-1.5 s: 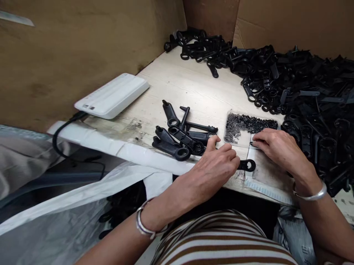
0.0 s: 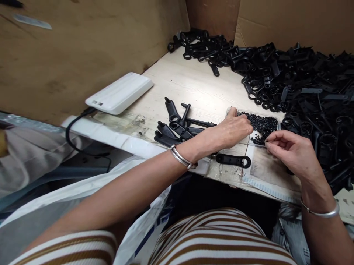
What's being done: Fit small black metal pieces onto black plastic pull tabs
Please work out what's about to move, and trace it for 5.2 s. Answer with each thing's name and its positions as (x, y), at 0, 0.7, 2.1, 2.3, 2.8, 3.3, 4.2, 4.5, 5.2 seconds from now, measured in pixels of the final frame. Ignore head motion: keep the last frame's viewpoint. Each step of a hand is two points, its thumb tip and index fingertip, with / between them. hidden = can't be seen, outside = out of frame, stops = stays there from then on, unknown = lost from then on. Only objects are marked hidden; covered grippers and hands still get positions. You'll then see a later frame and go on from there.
small black metal piece: (265, 142) (261, 151) (250, 160) (249, 160) (248, 160) (249, 161) (250, 161) (248, 161) (251, 163)
left hand: (242, 131)/(240, 138) (259, 150)/(255, 150) (245, 155)/(246, 157) (244, 155)/(246, 159) (244, 155)/(243, 155) (247, 158)/(243, 157) (248, 158)/(244, 156) (244, 158)/(246, 156) (245, 163)/(252, 158)
right hand: (267, 145)/(266, 141) (261, 160)/(263, 154) (250, 161)/(248, 161) (250, 163)/(247, 164) (250, 164)/(246, 164) (252, 164)/(249, 165) (253, 166)/(247, 164) (252, 168)/(246, 164) (255, 167)/(249, 167)

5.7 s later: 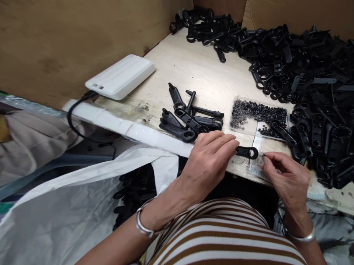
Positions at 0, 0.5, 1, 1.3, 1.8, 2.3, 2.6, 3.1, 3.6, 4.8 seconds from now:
black plastic pull tab with ring end: (243, 152) (251, 154) (252, 154) (254, 153) (253, 155) (249, 153) (249, 153) (254, 154) (254, 153) (248, 154)
left hand: (233, 150)/(240, 148) (250, 151)/(250, 155) (248, 149)/(251, 157) (249, 149)/(253, 157) (248, 152)/(254, 153) (240, 152)/(246, 151) (241, 151)/(249, 152) (248, 148)/(250, 157) (247, 148)/(252, 158) (235, 153)/(244, 152)

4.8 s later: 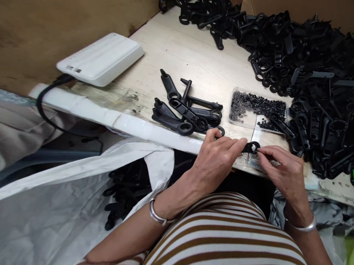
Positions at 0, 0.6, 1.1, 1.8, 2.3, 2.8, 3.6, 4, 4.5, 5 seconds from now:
black plastic pull tab with ring end: (248, 147) (248, 147) (250, 147) (253, 140) (249, 133) (249, 127) (252, 149) (258, 150) (263, 148) (263, 148)
small black metal piece: (257, 150) (252, 148) (252, 149) (269, 147) (266, 149) (267, 149) (276, 149) (273, 154) (271, 161) (265, 162)
left hand: (235, 146)/(244, 145) (236, 146)/(244, 147) (237, 148)/(243, 150) (246, 150)/(251, 147) (247, 148)/(250, 144) (239, 139)/(251, 136) (226, 143)/(226, 153) (249, 149)/(252, 155) (268, 164)/(272, 161) (266, 165)/(270, 161)
right hand: (261, 154)/(257, 154) (255, 153)/(252, 154) (254, 153)/(250, 153) (271, 149)/(269, 151) (270, 152)/(267, 153) (270, 152)/(267, 153) (277, 152)/(276, 151) (272, 157)/(272, 155) (272, 165)/(272, 163) (268, 166)/(268, 167)

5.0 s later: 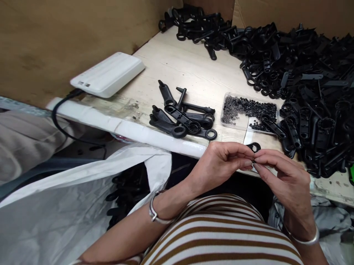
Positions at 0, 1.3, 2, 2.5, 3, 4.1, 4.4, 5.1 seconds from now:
small black metal piece: (253, 160) (264, 157) (257, 151) (254, 149) hidden hidden hidden hidden
left hand: (253, 163)/(257, 159) (236, 156)/(242, 156) (234, 155)/(238, 160) (234, 154)/(238, 162) (232, 154)/(238, 163) (232, 155)/(241, 161) (231, 157)/(246, 157) (227, 160)/(257, 153)
right hand: (257, 165)/(255, 165) (265, 162)/(261, 161) (259, 157)/(255, 156) (256, 156)/(255, 162) (257, 150)/(260, 161) (259, 153)/(255, 158) (261, 152)/(256, 157) (270, 155)/(265, 145)

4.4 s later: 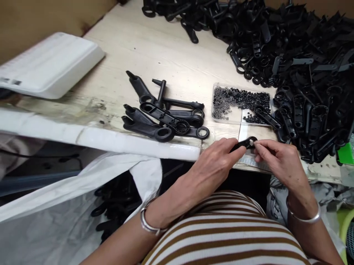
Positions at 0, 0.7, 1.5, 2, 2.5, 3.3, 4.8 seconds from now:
black plastic pull tab with ring end: (242, 145) (251, 145) (258, 146) (245, 142) hidden hidden hidden
left hand: (227, 154)/(244, 153) (224, 158)/(254, 148) (237, 158)/(254, 149) (234, 156)/(246, 147) (181, 137)/(195, 122) (167, 127)/(173, 128) (217, 122)/(219, 132)
right hand: (258, 145)/(253, 151) (268, 148)/(261, 138) (256, 147)/(258, 135) (245, 143)/(245, 128) unknown

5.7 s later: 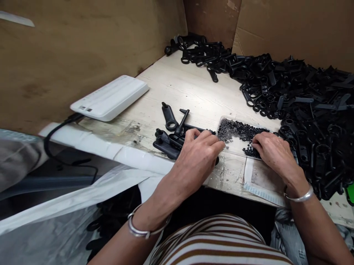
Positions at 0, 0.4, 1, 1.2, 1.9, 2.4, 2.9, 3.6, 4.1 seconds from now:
left hand: (216, 146)/(220, 156) (217, 140)/(222, 151) (229, 135)/(232, 145) (232, 142)/(236, 151) (243, 173)/(244, 180) (249, 173)/(249, 178) (246, 172)/(247, 182) (247, 173)/(247, 183) (252, 175)/(250, 182)
right hand: (257, 143)/(257, 147) (256, 143)/(256, 148) (257, 142)/(254, 145) (255, 143)/(254, 148) (255, 144)/(252, 146) (251, 171)/(251, 168) (253, 172)/(251, 172) (254, 176)/(249, 175) (253, 176)/(251, 176)

